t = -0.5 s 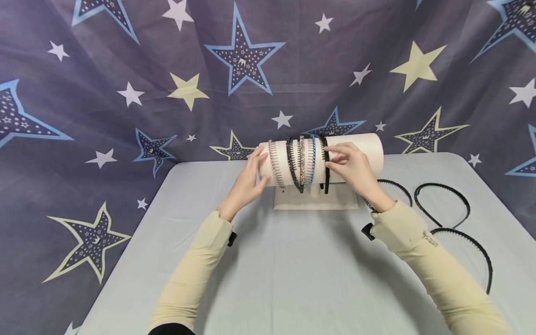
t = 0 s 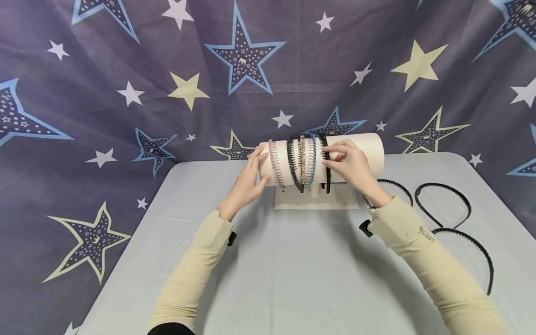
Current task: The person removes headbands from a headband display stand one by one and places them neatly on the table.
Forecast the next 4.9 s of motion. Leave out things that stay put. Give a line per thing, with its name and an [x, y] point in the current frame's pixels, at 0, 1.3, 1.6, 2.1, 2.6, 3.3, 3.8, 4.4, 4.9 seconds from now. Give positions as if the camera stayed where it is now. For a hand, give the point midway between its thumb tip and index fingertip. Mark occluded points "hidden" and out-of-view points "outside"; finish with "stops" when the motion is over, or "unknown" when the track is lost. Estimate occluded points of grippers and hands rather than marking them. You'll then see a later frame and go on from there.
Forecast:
black toothed headband: [327, 162] [336, 160] [344, 160] [358, 158] [368, 158] [382, 154] [394, 154] [397, 158] [397, 166]
right hand: [318, 155] [328, 158] [337, 158] [351, 159] [361, 157] [379, 153] [391, 151] [400, 152] [410, 159]

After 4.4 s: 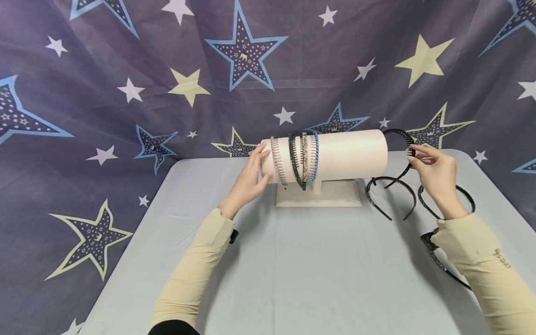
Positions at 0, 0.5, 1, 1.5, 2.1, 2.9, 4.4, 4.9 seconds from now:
black toothed headband: [400, 155] [401, 163] [404, 175] [405, 186] [403, 202] [399, 224] [395, 249] [395, 251]
right hand: [404, 150] [414, 157] [417, 167] [422, 178] [424, 192] [418, 213] [412, 237] [412, 238]

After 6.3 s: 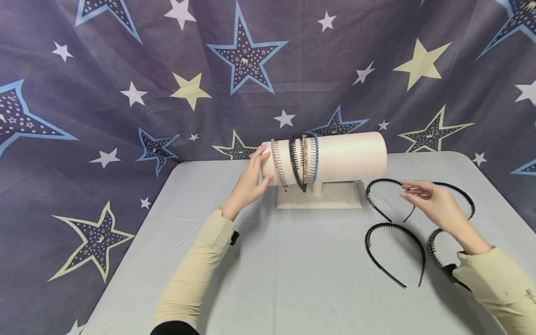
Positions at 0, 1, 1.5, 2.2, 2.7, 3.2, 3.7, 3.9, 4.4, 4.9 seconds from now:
pink wire headband: [278, 164] [278, 164] [278, 164] [278, 164] [278, 164] [278, 164] [278, 163] [275, 164] [265, 165] [259, 165]
left hand: [265, 164] [265, 164] [266, 164] [268, 174] [273, 179] [276, 179] [275, 178] [268, 176] [257, 174] [249, 173]
right hand: [394, 187] [373, 154] stops

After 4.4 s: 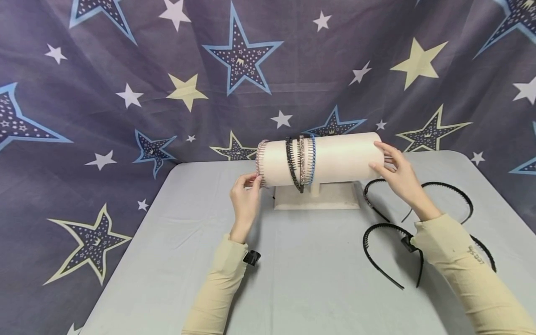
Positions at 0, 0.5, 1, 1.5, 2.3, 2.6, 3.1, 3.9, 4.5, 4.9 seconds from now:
pink wire headband: [261, 166] [255, 166] [244, 171] [238, 188] [262, 223] [282, 232] [308, 240] [328, 246] stops
left hand: [253, 176] [246, 174] [230, 178] [214, 189] [234, 218] [252, 223] [278, 229] [298, 234] stops

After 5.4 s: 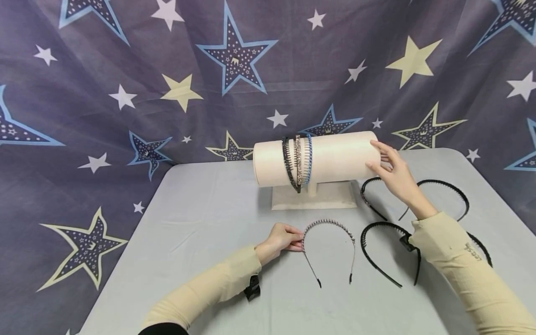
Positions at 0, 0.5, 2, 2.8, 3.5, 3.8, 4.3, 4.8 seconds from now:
black comb headband: [288, 164] [288, 164] [288, 164] [287, 163] [287, 163] [280, 163] [271, 164] [265, 164]
left hand: [298, 236] [295, 225] [282, 180] [286, 176] [283, 176] [278, 177] [269, 178] [263, 179]

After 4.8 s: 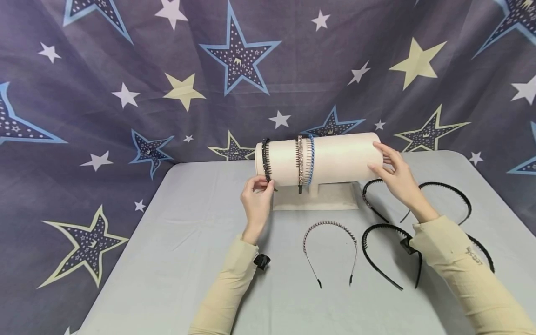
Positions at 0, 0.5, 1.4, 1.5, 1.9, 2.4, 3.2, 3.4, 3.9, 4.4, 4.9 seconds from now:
black comb headband: [266, 165] [260, 165] [242, 166] [241, 167] [234, 171] [235, 180] [242, 200] [246, 205] [256, 218] [265, 228] [270, 236]
left hand: [264, 179] [257, 181] [236, 182] [233, 183] [223, 186] [217, 191] [217, 205] [219, 210] [228, 219] [237, 226] [242, 232]

